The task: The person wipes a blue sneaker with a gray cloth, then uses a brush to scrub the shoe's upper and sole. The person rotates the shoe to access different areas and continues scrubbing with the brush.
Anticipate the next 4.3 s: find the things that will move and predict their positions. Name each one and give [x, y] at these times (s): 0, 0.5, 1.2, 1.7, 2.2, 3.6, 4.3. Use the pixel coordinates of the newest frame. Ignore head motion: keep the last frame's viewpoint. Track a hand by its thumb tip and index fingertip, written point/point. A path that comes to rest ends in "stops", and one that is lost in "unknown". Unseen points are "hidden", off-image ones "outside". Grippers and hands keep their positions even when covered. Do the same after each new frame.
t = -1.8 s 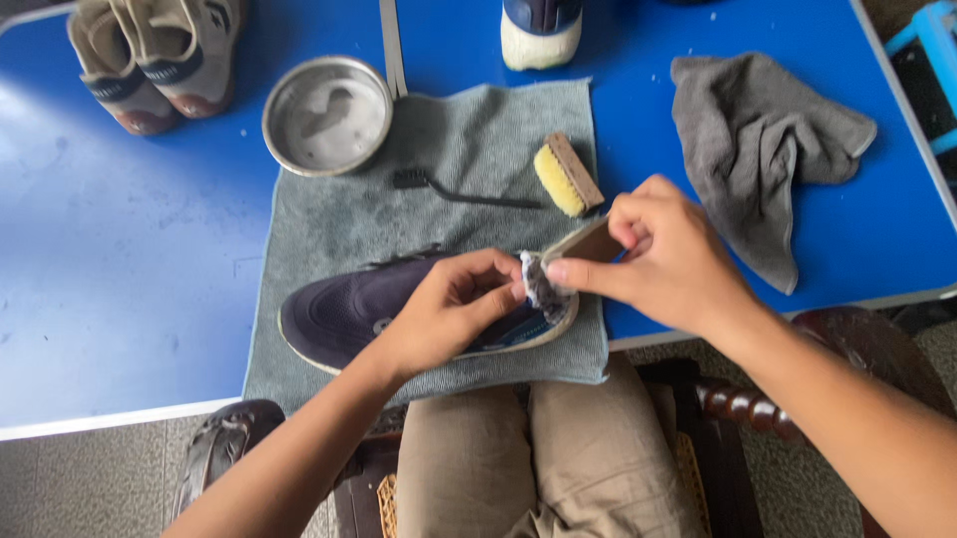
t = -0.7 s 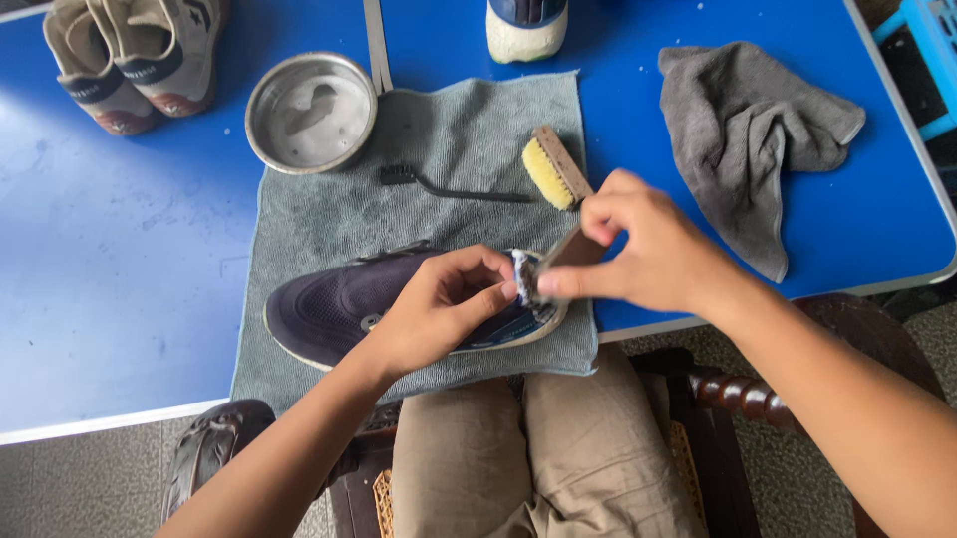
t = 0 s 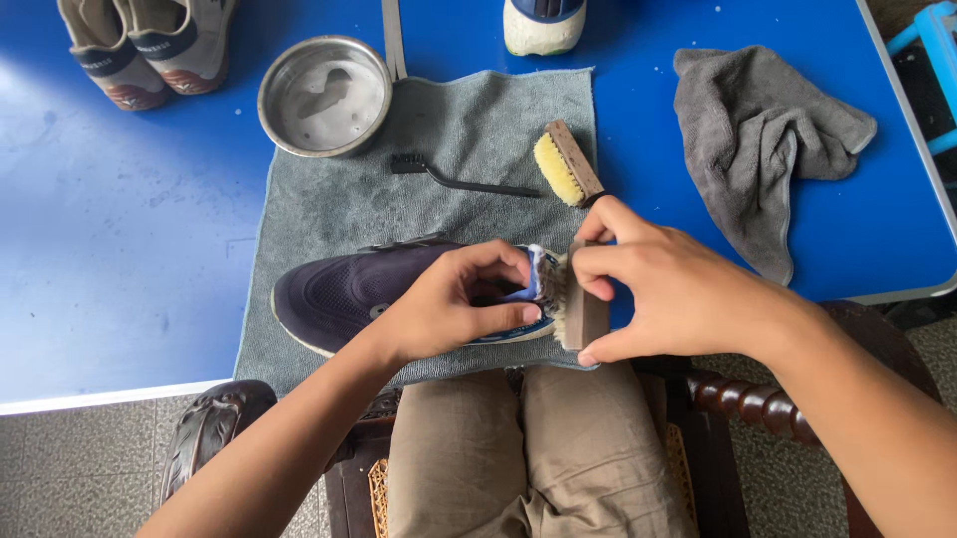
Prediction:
navy blue sneaker: [386, 291] [391, 301] [399, 293] [384, 299] [386, 294] [417, 287] [421, 303]
wooden brush with cream bristles: [580, 299] [580, 285] [576, 271] [560, 242] [554, 250] [573, 276] [572, 282]
left hand: [536, 317]/[529, 288] [515, 330]/[535, 280] [488, 339]/[521, 270] [510, 307]/[487, 279] [513, 311]/[490, 280] [498, 368]/[505, 345] [493, 364]/[522, 358]
right hand: [586, 368]/[620, 302] [571, 344]/[609, 280] [565, 339]/[572, 225] [535, 305]/[602, 226] [533, 312]/[590, 244] [581, 331]/[612, 258] [572, 334]/[605, 262]

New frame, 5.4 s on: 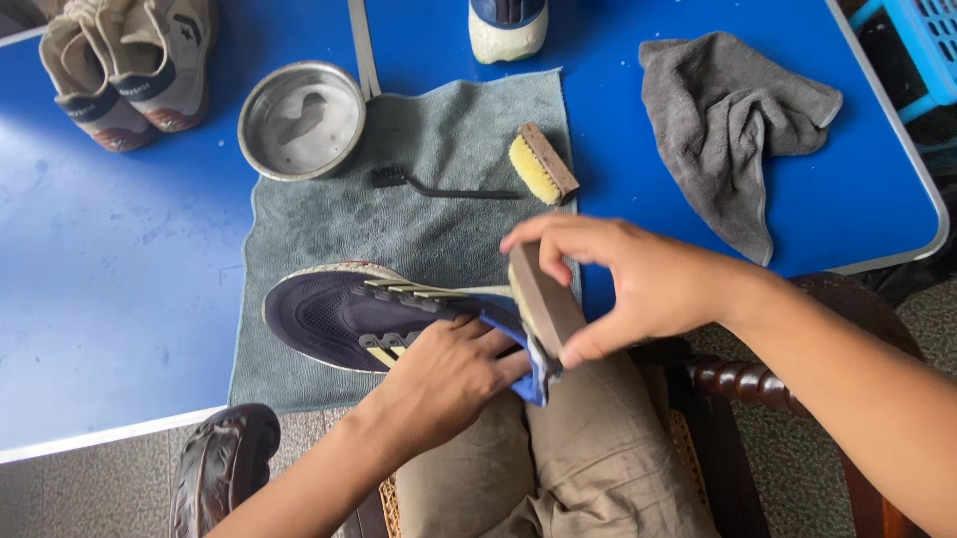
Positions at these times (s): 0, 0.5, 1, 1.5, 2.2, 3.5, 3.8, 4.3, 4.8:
navy blue sneaker: [401, 314] [408, 307] [392, 306] [355, 295] [366, 300] [362, 300] [360, 303] [367, 302] [378, 303]
wooden brush with cream bristles: [544, 302] [549, 294] [555, 271] [521, 256] [509, 254] [524, 239] [526, 267] [540, 269] [546, 242]
left hand: [495, 371]/[527, 365] [493, 368]/[520, 360] [486, 369]/[504, 332] [486, 303]/[449, 285] [484, 313]/[466, 270] [498, 325]/[479, 234] [500, 339]/[487, 258] [495, 363]/[493, 262] [499, 374]/[501, 285]
right hand: [571, 358]/[576, 285] [572, 344]/[573, 287] [565, 330]/[585, 267] [513, 314]/[556, 261] [485, 308]/[539, 263] [520, 281]/[563, 246] [528, 324]/[563, 281] [537, 331]/[571, 283] [540, 285]/[564, 247]

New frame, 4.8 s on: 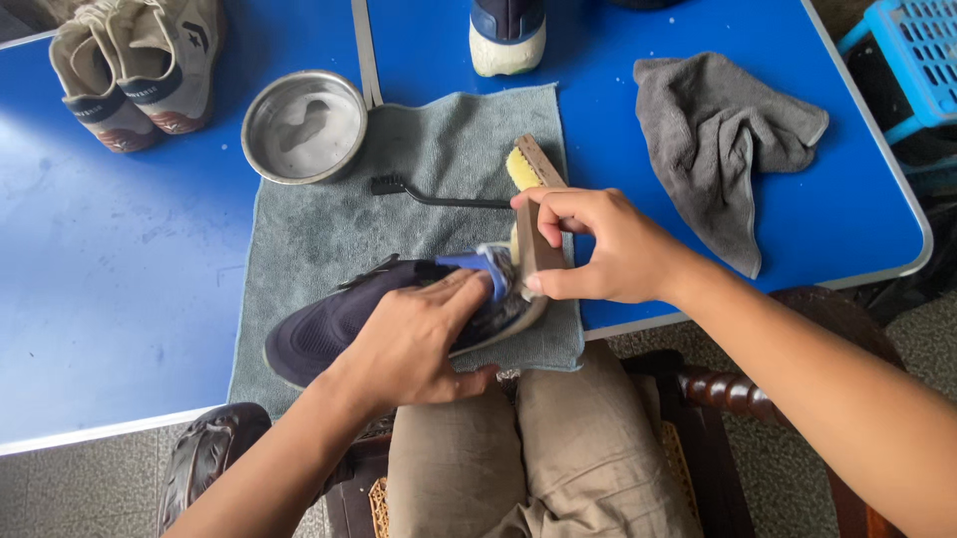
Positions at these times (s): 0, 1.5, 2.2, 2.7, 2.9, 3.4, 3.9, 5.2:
navy blue sneaker: [371, 302] [395, 317] [397, 317] [424, 324] [425, 322] [416, 322] [417, 327] [409, 331]
wooden brush with cream bristles: [537, 247] [551, 278] [554, 247] [516, 259] [497, 305] [500, 262] [518, 220] [473, 286]
left hand: [487, 376]/[492, 288] [536, 362]/[501, 320] [449, 262]/[484, 243] [419, 229]/[469, 226] [418, 225]/[481, 222] [397, 217]/[488, 217] [380, 212]/[488, 216] [369, 209]/[474, 219]
right hand: [530, 288]/[554, 253] [569, 341]/[572, 274] [537, 297]/[586, 227] [502, 311]/[542, 247] [492, 356]/[527, 305] [492, 311]/[531, 272] [493, 271]/[558, 229] [458, 341]/[502, 296]

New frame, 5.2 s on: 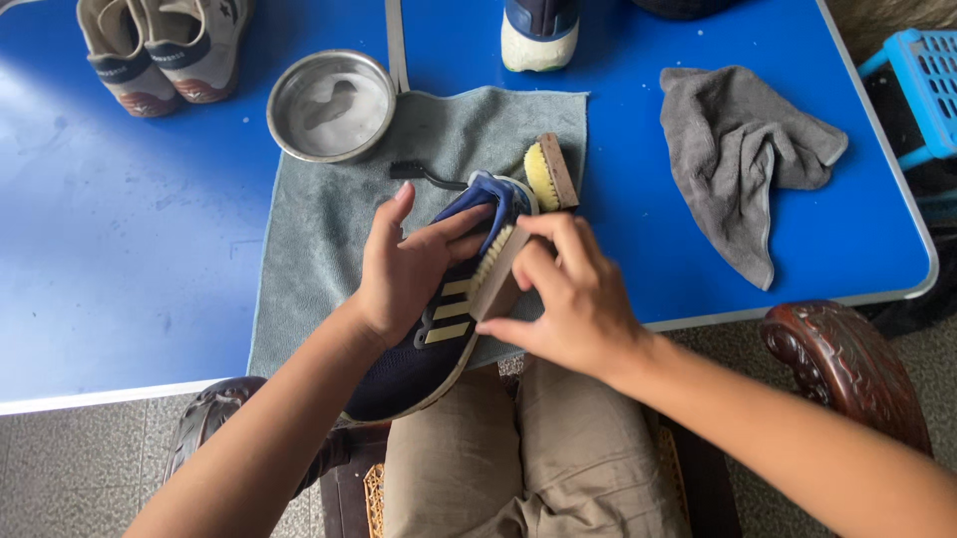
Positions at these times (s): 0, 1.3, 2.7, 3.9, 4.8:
navy blue sneaker: [437, 314] [448, 306] [383, 292] [469, 338] [475, 337]
wooden brush with cream bristles: [501, 273] [548, 201] [540, 290] [550, 281] [553, 313]
left hand: [410, 189]/[505, 207] [413, 189]/[510, 204] [498, 454]/[467, 339] [470, 506]/[506, 310] [476, 499]/[491, 324]
right hand: [481, 328]/[531, 285] [527, 247]/[584, 206] [559, 369]/[612, 284] [565, 341]/[604, 263] [584, 358]/[596, 276]

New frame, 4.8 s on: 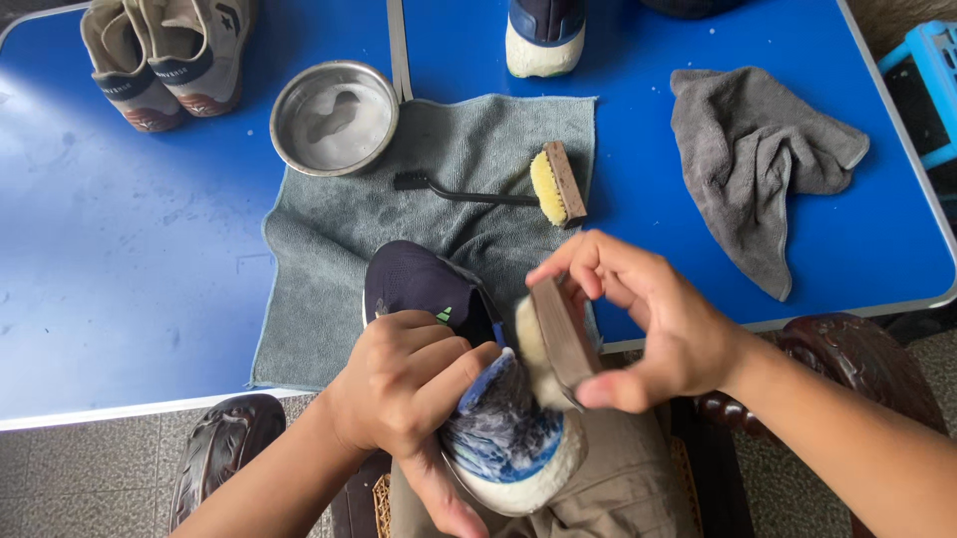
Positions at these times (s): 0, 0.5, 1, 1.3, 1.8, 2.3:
navy blue sneaker: [476, 371] [481, 369] [479, 365] [482, 361] [470, 342] [411, 311]
wooden brush with cream bristles: [556, 344] [542, 302] [550, 314] [567, 361] [569, 322] [565, 301]
left hand: outside/[493, 355] outside/[495, 365] outside/[496, 377] [512, 532]/[489, 377] [525, 507]/[476, 377] [544, 434]/[461, 335]
right hand: [589, 393]/[602, 304] [557, 352]/[597, 286] [566, 363]/[589, 290] [602, 419]/[589, 312] [564, 393]/[599, 293] [556, 372]/[610, 291]

